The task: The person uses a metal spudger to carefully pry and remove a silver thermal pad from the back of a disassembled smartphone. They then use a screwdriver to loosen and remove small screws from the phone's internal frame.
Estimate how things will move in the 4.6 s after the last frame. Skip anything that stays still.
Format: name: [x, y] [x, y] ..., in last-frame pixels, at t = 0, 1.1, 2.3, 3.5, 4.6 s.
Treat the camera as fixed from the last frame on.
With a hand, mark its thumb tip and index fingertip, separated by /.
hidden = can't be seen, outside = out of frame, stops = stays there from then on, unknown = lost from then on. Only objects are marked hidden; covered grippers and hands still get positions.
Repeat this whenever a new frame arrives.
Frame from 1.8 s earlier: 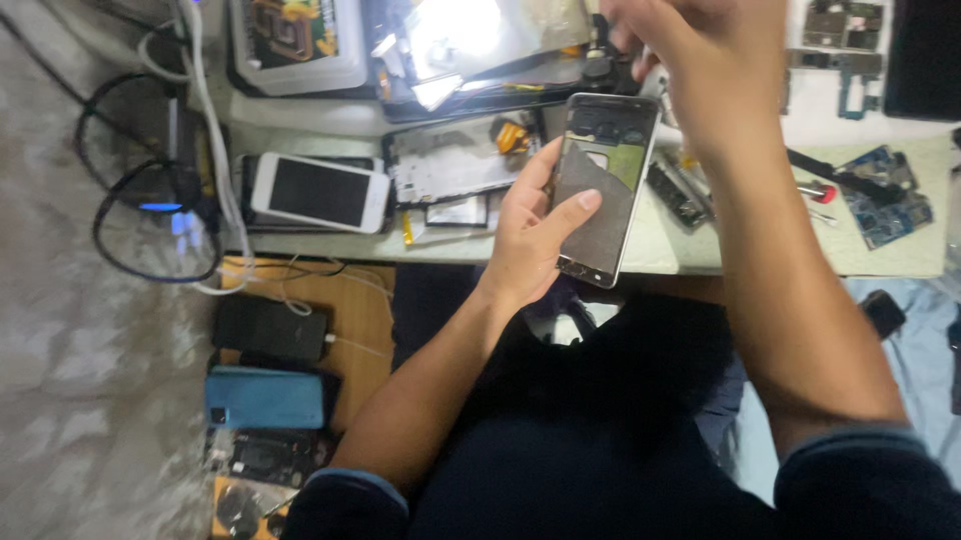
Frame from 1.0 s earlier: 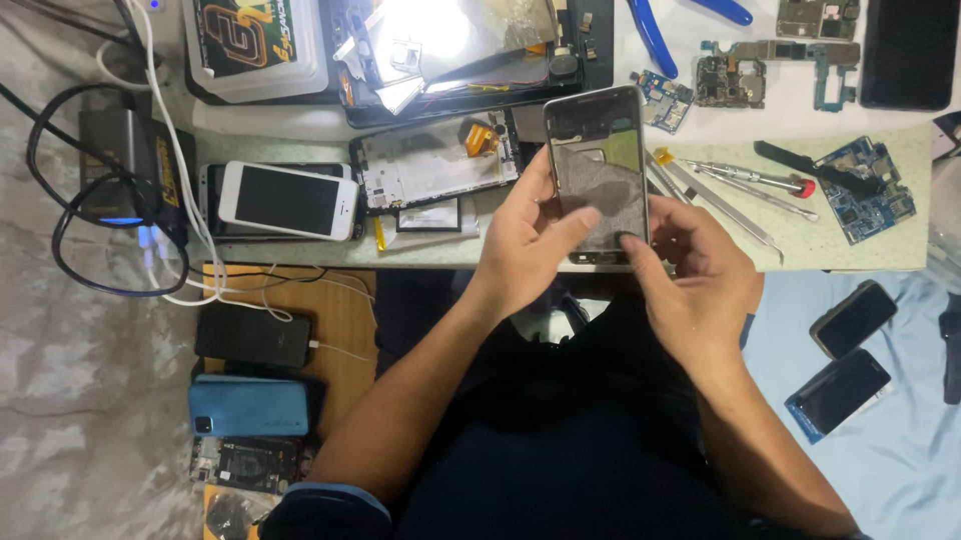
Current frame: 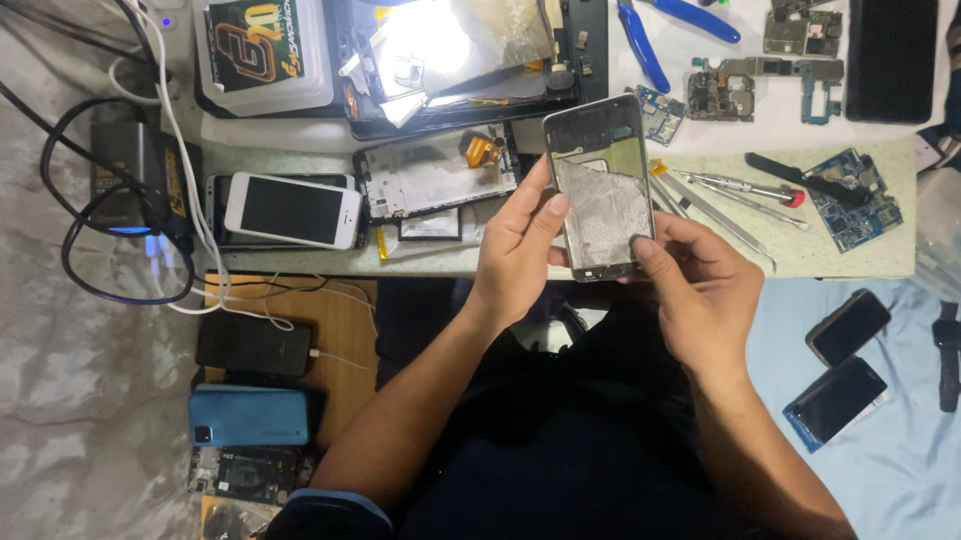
disassembled smartphone frame: [601, 189] [632, 230] [634, 250] [623, 248] [624, 251]
left hand: [564, 202]/[562, 147] [592, 234]/[607, 199] [590, 256]/[614, 180] [577, 237]/[597, 178] [569, 244]/[593, 180]
right hand: [642, 247]/[645, 218] [620, 246]/[638, 200] [654, 234]/[645, 232] [595, 269]/[636, 220] [596, 260]/[623, 214]

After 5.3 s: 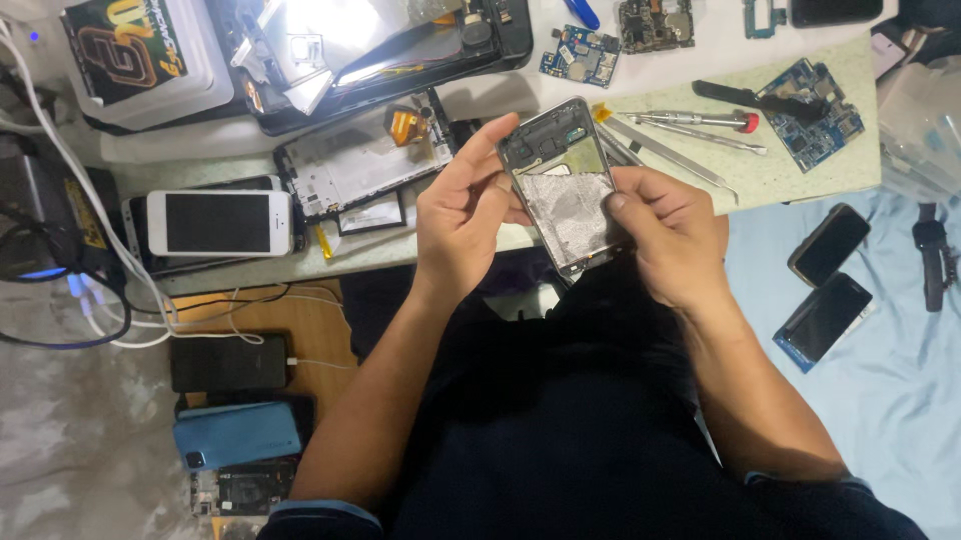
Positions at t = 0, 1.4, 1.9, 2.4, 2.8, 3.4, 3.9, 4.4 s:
left hand: [506, 178]/[509, 118] [504, 180]/[502, 120] [507, 181]/[509, 120] [504, 181]/[502, 132] [527, 173]/[535, 140] [543, 185]/[550, 155] [558, 187]/[544, 183] [535, 183]/[545, 162]
right hand: [616, 201]/[596, 183] [585, 187]/[602, 157] [592, 180]/[604, 162] [598, 186]/[610, 157] [610, 177]/[611, 155] [604, 133]/[611, 98] [551, 175]/[600, 107] [589, 149]/[615, 90]

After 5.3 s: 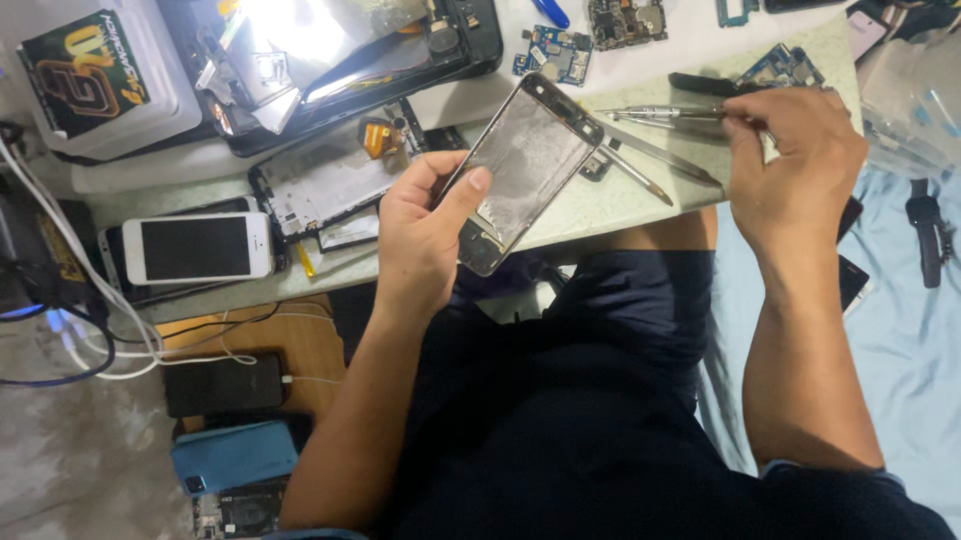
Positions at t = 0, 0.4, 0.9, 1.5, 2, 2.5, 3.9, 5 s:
disassembled smartphone frame: [518, 171] [531, 233] [540, 222] [538, 221] [539, 228] stops
red-capped silver screwdriver: [691, 112] [675, 108] [593, 179] [547, 196] [513, 189] [524, 189] [511, 181] [521, 181]
left hand: [480, 178]/[482, 164] [519, 242]/[517, 204] [526, 227]/[528, 192] [522, 228]/[523, 193] stops
right hand: [734, 129]/[730, 115] [709, 124]/[699, 113] [629, 181]/[667, 147] [573, 209]/[590, 177] [554, 194]/[531, 181] [539, 209]/[555, 196] [528, 204]/[562, 195] [531, 200]/[578, 188]

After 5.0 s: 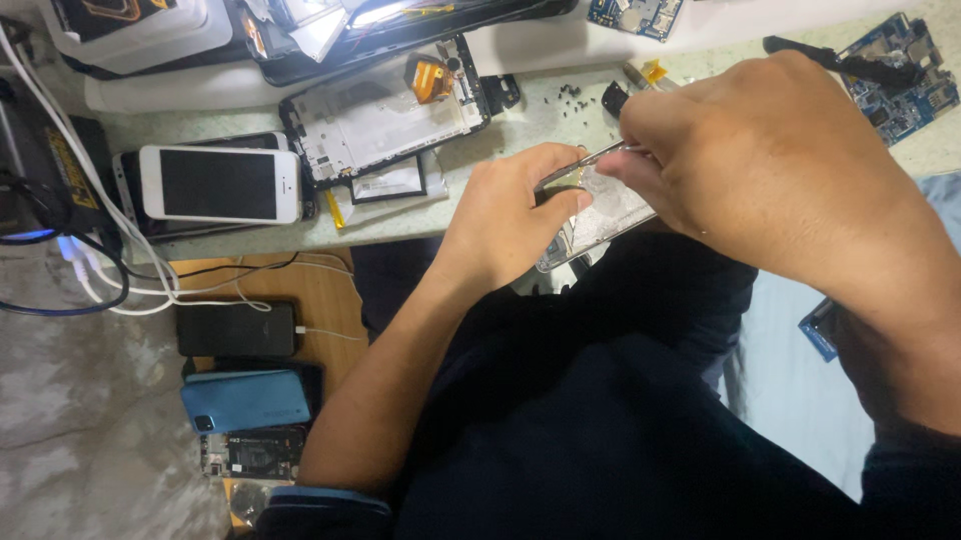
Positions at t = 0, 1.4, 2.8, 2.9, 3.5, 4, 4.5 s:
disassembled smartphone frame: [604, 202] [603, 202] [615, 193] [614, 193] [613, 188] [613, 184] [603, 172]
red-capped silver screwdriver: [646, 152] [646, 155] [680, 201] [678, 202] [666, 199] [680, 201] [788, 171]
left hand: [584, 201]/[583, 159] [584, 201]/[582, 159] [577, 194]/[589, 161] [579, 195]/[590, 159] [581, 190]/[588, 156] [580, 191]/[588, 157] [563, 175]/[573, 147]
right hand: [610, 166]/[672, 159] [613, 172]/[652, 154] [673, 201]/[693, 187] [669, 202]/[687, 196] [659, 202]/[680, 194] [673, 200]/[701, 203] [776, 171]/[797, 166]

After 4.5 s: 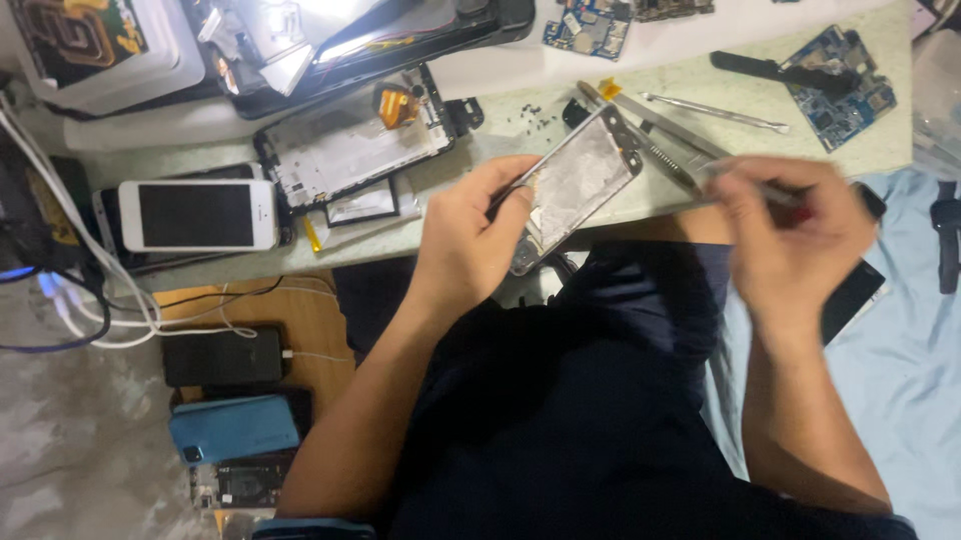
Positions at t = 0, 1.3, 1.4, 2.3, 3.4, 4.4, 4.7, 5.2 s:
disassembled smartphone frame: [568, 187] [549, 199] [549, 201] [553, 210] [551, 221] [575, 217] stops
red-capped silver screwdriver: [739, 179] [734, 138] [729, 148] stops
pen-shaped metal spudger: [641, 139] [641, 139] [646, 139] [679, 242] [613, 247] [600, 267] [602, 264] [592, 262]
small black phone speaker module: [586, 121] [586, 121] [586, 121] [604, 136] [601, 154] [607, 148] stops
left hand: [530, 192]/[539, 165] [531, 188]/[525, 161] [537, 192]/[527, 158] [548, 264]/[537, 167] [555, 264]/[550, 193] [559, 263]/[549, 220] stops
right hand: [728, 180]/[747, 173] [706, 175]/[711, 154] [686, 182]/[694, 163] [621, 213]/[643, 205] [584, 224]/[596, 210] [574, 226]/[587, 224] [572, 226]/[587, 223] [565, 228]/[578, 226]

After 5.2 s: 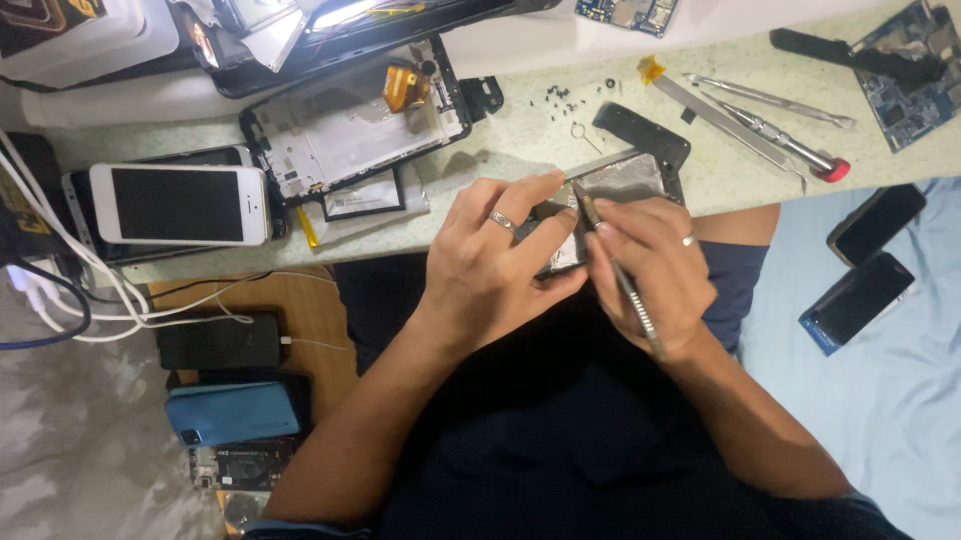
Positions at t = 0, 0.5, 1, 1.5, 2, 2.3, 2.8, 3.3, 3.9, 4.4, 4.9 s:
pen-shaped metal spudger: [619, 270] [617, 273] [644, 259] [642, 256] [667, 249] [647, 251] [650, 258] [668, 256] [662, 254] [666, 238] [702, 231]
small black phone speaker module: [641, 135] [641, 135] [637, 134] [637, 131] [637, 129] [637, 129] [637, 129] [644, 130] [649, 115] [640, 130] [654, 115]
right hand: [588, 227]/[605, 229] [590, 226]/[607, 235] [618, 209]/[637, 216] [619, 207]/[635, 214] [640, 199]/[660, 206] [621, 205]/[640, 209] [621, 217]/[639, 220] [637, 214]/[657, 215] [626, 210]/[644, 205] [638, 188]/[658, 191] [663, 169]/[685, 172]

